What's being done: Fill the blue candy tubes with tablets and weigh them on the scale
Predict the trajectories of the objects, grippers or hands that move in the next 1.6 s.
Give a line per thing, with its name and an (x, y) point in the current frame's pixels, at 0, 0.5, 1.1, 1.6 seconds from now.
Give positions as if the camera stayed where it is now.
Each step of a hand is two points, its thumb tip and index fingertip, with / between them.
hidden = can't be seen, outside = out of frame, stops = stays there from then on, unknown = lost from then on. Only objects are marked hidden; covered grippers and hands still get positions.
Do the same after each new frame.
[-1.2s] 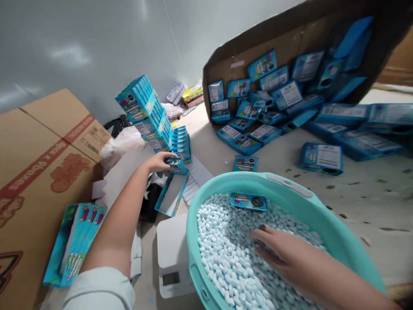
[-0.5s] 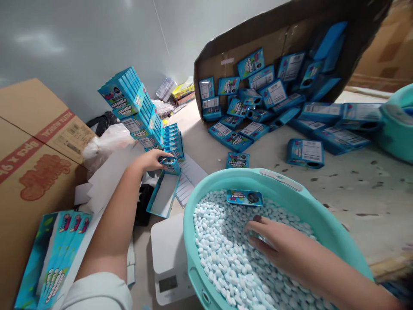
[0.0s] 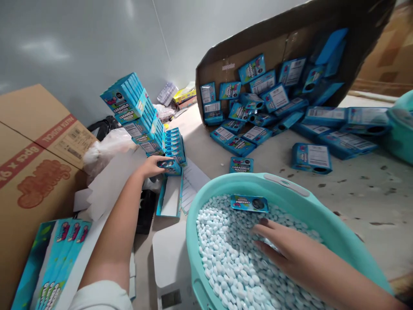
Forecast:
left hand: (171, 171)/(173, 160) (176, 176)/(175, 163) (166, 182)/(155, 164) (143, 294)/(143, 280)
right hand: (258, 238)/(254, 243) (257, 238)/(251, 240) (257, 225)/(248, 202) unknown

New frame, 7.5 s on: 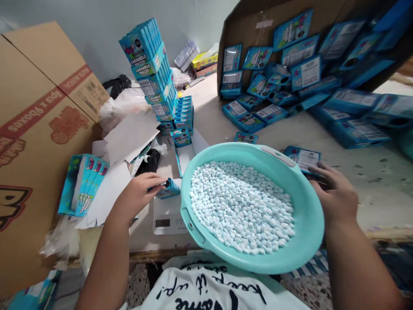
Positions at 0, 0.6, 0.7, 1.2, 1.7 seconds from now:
left hand: (162, 185)/(169, 181) (166, 185)/(172, 176) (166, 184)/(172, 174) (132, 197)/(134, 196) (138, 206)/(142, 209)

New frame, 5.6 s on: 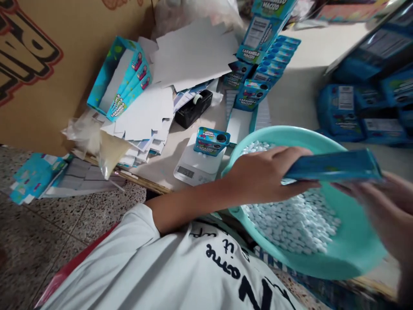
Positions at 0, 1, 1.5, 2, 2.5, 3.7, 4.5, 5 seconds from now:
blue candy box: (332, 167) (272, 166) (273, 154) (280, 184) (284, 184) (287, 180) stops
handful of white tablets: hidden hidden (322, 173) (378, 175) (384, 177) (399, 176) (386, 174) hidden
left hand: (313, 182)/(310, 157) (269, 168)/(294, 153) (299, 156)/(305, 143) (276, 182)/(306, 171) (288, 186)/(313, 172) (291, 183)/(316, 173) (290, 182)/(315, 173) (294, 181)/(316, 170)
right hand: (316, 173)/(304, 171) (280, 159)/(255, 159) (342, 155)/(338, 156) outside/(409, 158) outside outside outside outside

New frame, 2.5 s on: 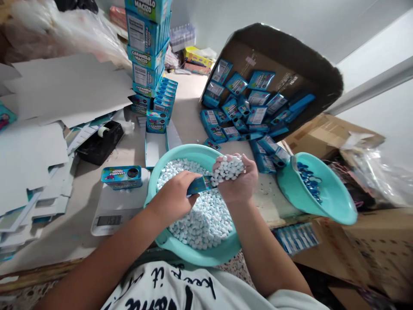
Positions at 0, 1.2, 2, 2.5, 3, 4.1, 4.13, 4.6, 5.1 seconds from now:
blue candy box: (200, 184) (202, 183) (201, 182) (202, 182) (201, 181) (195, 173) (195, 171) (182, 164) (183, 162)
left hand: (195, 193)/(203, 177) (194, 191)/(203, 178) (194, 191)/(202, 178) (195, 190)/(202, 177) (195, 189)/(202, 177) (192, 180)/(193, 168) (192, 180)/(192, 168) (186, 173)/(180, 162) unknown
right hand: (240, 155)/(238, 159) (241, 155)/(236, 159) (241, 153)/(235, 165) (249, 158)/(229, 167) (260, 162)/(229, 167) (214, 165)/(207, 165) (216, 163)/(208, 162) (180, 185)/(182, 175) (178, 182)/(168, 184)

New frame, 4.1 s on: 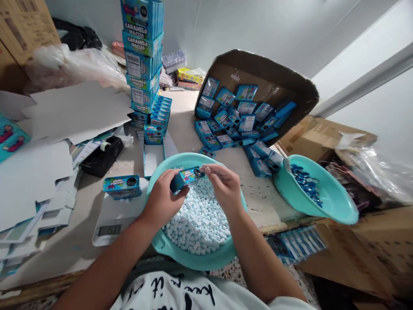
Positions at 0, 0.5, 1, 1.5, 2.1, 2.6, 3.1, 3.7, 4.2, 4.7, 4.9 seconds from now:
blue candy box: (188, 177) (176, 171) (177, 170) (177, 168) (181, 167) (179, 166) (181, 168) (193, 185) (192, 188) (190, 188) (189, 188)
handful of white tablets: hidden hidden hidden hidden hidden hidden (185, 194) (218, 170) (221, 172) (219, 174) (216, 176)
left hand: (186, 185)/(185, 174) (180, 179)/(174, 170) unknown
right hand: (206, 169)/(199, 168) (177, 191)/(179, 182) (173, 189)/(165, 191) (184, 174)/(182, 180) (173, 185)/(169, 183) (177, 184)/(165, 192) (186, 174)/(177, 176) (226, 160)/(223, 155) (228, 158)/(225, 155) (228, 160)/(221, 159) (227, 159)/(223, 164)

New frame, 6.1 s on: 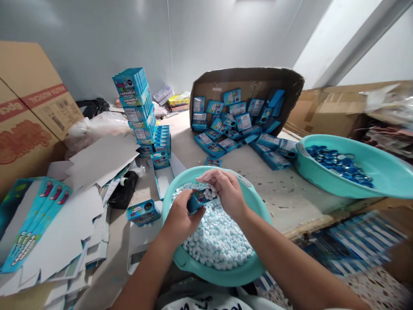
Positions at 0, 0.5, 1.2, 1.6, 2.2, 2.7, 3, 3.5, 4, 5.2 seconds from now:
blue candy box: (199, 199) (195, 195) (192, 196) (192, 195) (196, 194) (198, 196) (195, 193) (201, 185) (198, 189) (197, 192)
left hand: (202, 207)/(202, 195) (197, 199)/(194, 187) (195, 199)/(194, 189) (199, 199)/(192, 194) (203, 202)/(194, 193) (202, 202)/(194, 192) (192, 200)/(179, 184) (142, 230)/(143, 225) (145, 226)/(147, 223) (146, 227)/(151, 223)
right hand: (212, 168)/(206, 180) (200, 178)/(196, 180) (200, 184)/(196, 187) (205, 179)/(199, 180) (210, 171)/(200, 174) (207, 174)/(197, 178) (193, 191)/(191, 178) (197, 184)/(196, 170) (195, 189)/(192, 176) (193, 194)/(189, 185)

